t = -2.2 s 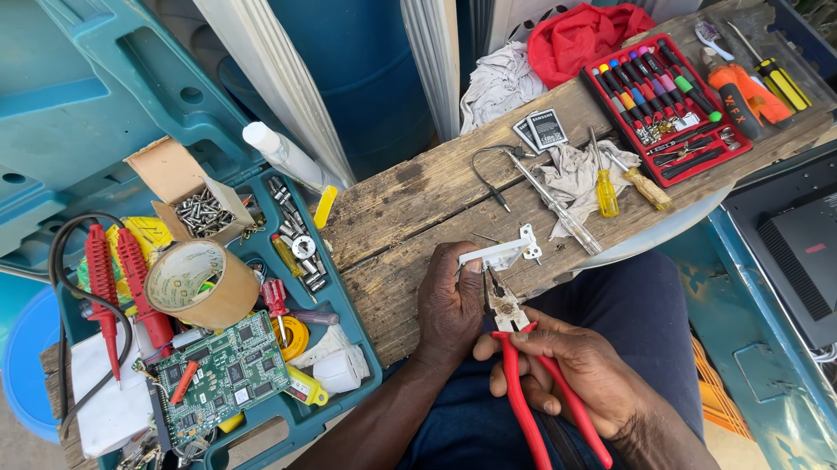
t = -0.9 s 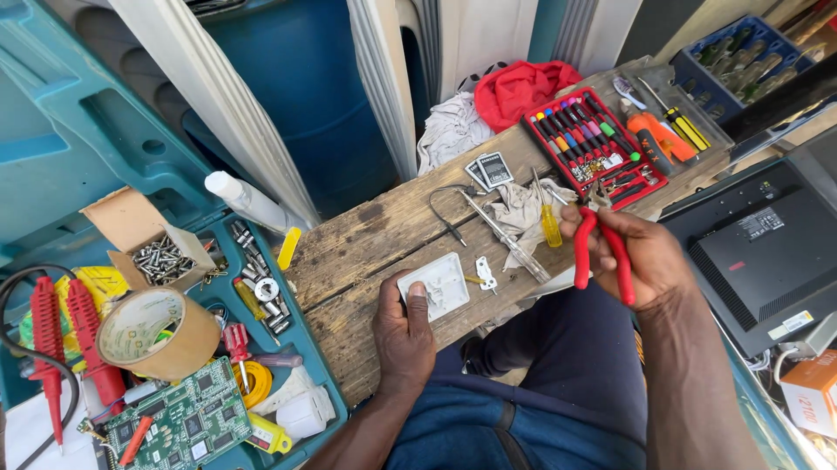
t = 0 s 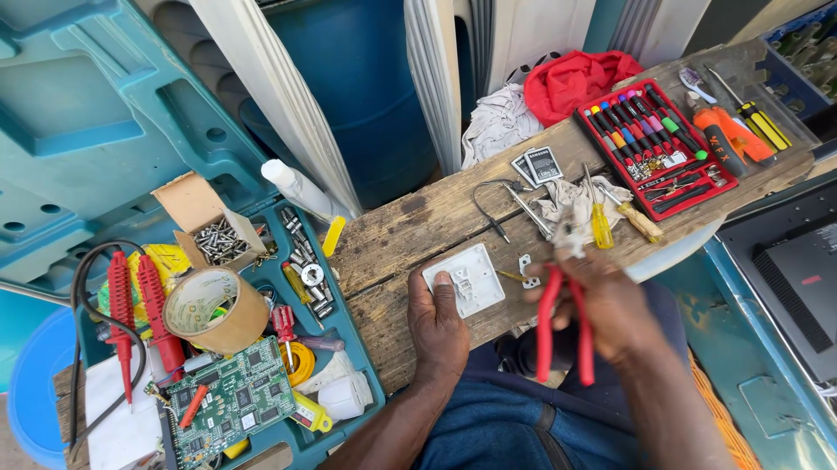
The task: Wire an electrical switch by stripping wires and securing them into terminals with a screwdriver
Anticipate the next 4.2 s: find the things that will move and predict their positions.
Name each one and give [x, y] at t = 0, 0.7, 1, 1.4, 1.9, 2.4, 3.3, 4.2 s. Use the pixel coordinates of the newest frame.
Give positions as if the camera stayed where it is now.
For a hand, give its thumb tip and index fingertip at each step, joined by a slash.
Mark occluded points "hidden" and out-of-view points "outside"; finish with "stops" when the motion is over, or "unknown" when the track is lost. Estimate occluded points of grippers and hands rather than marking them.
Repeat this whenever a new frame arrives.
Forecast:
white square switch plate: [464, 281] [439, 278] [429, 280] [439, 278] [447, 289] [441, 299] [436, 295] [430, 289]
red-handled pliers: [566, 290] [538, 279] [502, 271] [514, 272] stops
left hand: [442, 280]/[449, 261] [422, 273]/[426, 252] [407, 273]/[408, 257] [418, 276]/[420, 257] [401, 280]/[403, 246] [380, 271]/[455, 248] [369, 267]/[451, 241] [371, 263]/[441, 235]
right hand: [558, 247]/[543, 258] [510, 251]/[506, 246] [475, 262]/[484, 221] [494, 263]/[477, 251] [459, 314]/[471, 298] [431, 355]/[447, 286] [434, 355]/[448, 301] [435, 347]/[445, 289]

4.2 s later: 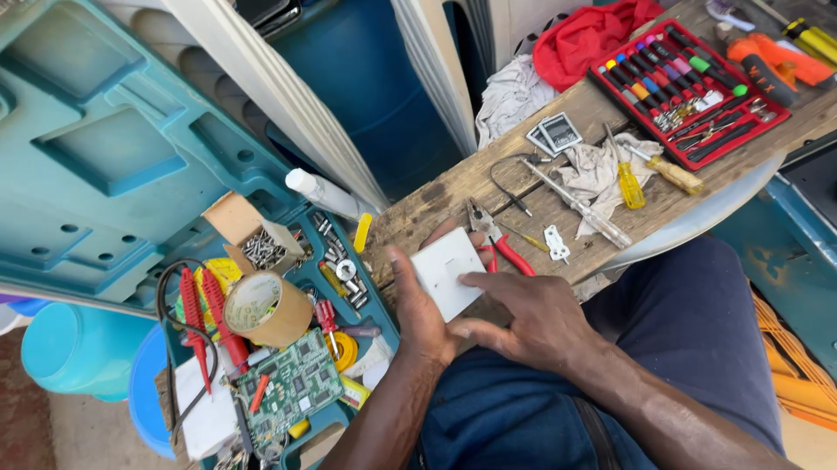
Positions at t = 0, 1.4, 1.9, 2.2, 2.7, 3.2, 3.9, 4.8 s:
white square switch plate: [449, 274] [485, 270] [487, 270] [487, 270] [489, 269] [489, 270] [470, 275] [467, 277]
left hand: [387, 255]/[455, 221] [460, 263]/[458, 224] [462, 264]/[460, 225] [461, 264]/[459, 226] [462, 264]/[461, 226] [462, 262]/[461, 225] [471, 286]/[436, 234] [500, 298]/[472, 254]
right hand: [457, 328]/[461, 272] [513, 278]/[486, 278] [517, 278]/[488, 275] [514, 275]/[485, 264] [515, 275]/[485, 266] [516, 277]/[489, 271] [500, 272]/[494, 255] [512, 258]/[502, 245]

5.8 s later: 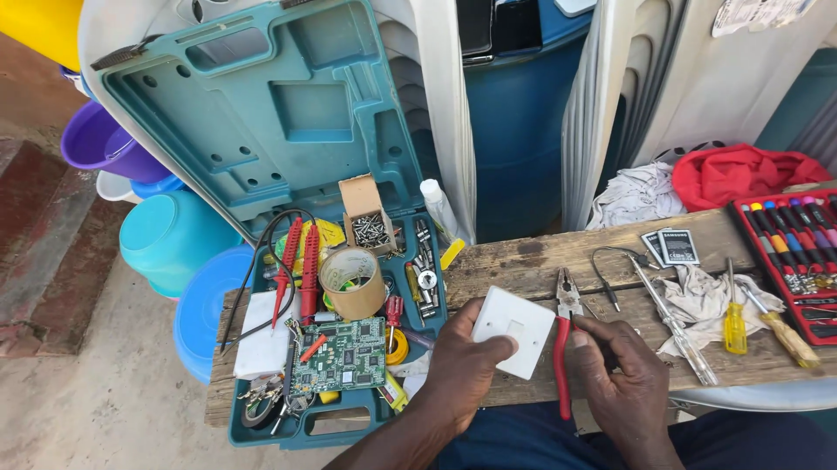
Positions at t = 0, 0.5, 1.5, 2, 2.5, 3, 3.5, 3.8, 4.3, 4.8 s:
white square switch plate: [513, 332] [535, 356] [552, 363] [554, 364] [550, 361] [547, 362] [543, 355] stops
left hand: [514, 345]/[508, 302] [534, 347]/[524, 336] [546, 378]/[528, 324] [543, 376]/[529, 325] [539, 363]/[532, 328] [542, 341]/[537, 320] [537, 343]/[529, 315] [538, 343]/[527, 314] [538, 367]/[529, 313] [531, 355]/[528, 314]
right hand: [578, 337]/[574, 318] [553, 350]/[551, 323] [565, 345]/[559, 325] [565, 345]/[563, 323] [564, 345]/[559, 324] [584, 332]/[568, 314] [602, 327]/[596, 311] [606, 323]/[607, 313] [605, 321]/[606, 310] [601, 327]/[599, 311]

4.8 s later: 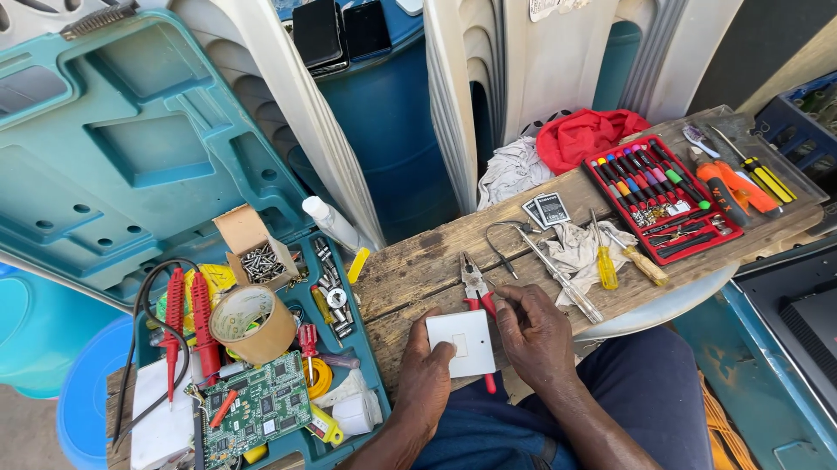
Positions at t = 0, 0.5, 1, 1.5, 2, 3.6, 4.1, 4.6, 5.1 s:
white square switch plate: [460, 343] [461, 344] [452, 339] [449, 338] [454, 338] [457, 329] [474, 284] [488, 247] [528, 252]
red-handled pliers: [479, 299] [479, 299] [479, 299] [481, 294] [518, 274] [507, 298] stops
right hand: [501, 304]/[498, 289] [492, 311]/[485, 299] [480, 313]/[485, 294] [481, 324]/[491, 290] [531, 281]/[540, 268] [555, 304]/[560, 300] [623, 282]/[631, 270] [603, 278]/[603, 260] [587, 277]/[587, 258]

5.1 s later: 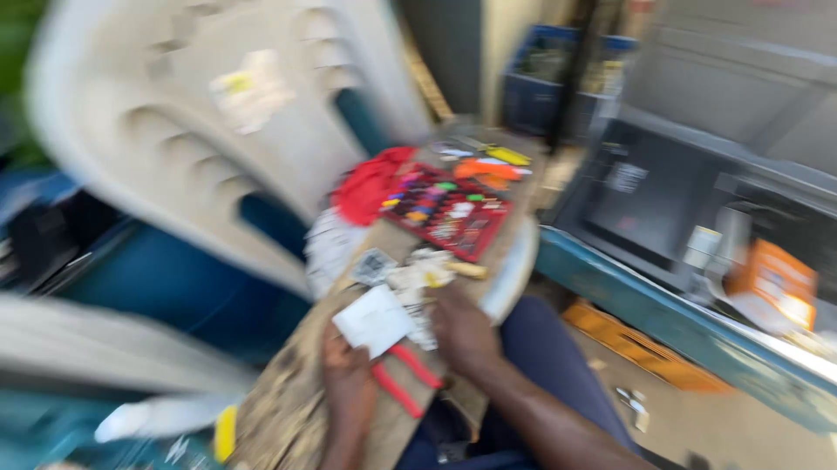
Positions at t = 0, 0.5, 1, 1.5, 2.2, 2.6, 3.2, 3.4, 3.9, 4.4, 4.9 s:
white square switch plate: [374, 321] [357, 323] [364, 322] [366, 322] [366, 322] [361, 332] [358, 333] [356, 334] [353, 335] [338, 337] [317, 391]
thin yellow mini screwdriver: hidden hidden hidden [406, 319] [408, 333] [410, 342] [377, 339] [375, 341] [380, 340] hidden hidden
left hand: [374, 345]/[349, 311] [341, 346]/[321, 312] [354, 345]/[345, 323] [361, 332]/[348, 329] [361, 342]/[351, 327] [352, 353]/[341, 337] [337, 346]/[340, 338] [338, 351]/[337, 338] [346, 351]/[333, 339] [323, 357]/[315, 344] [302, 402]/[287, 375]
right hand: [434, 311]/[427, 292] [398, 341]/[376, 317] [415, 326]/[411, 313] [406, 328]/[407, 313] [401, 344]/[396, 324] [399, 343]/[397, 336] [379, 366]/[380, 358] [377, 366]/[379, 357] [386, 362]/[388, 345] [387, 360]/[383, 344] [373, 376]/[376, 358]

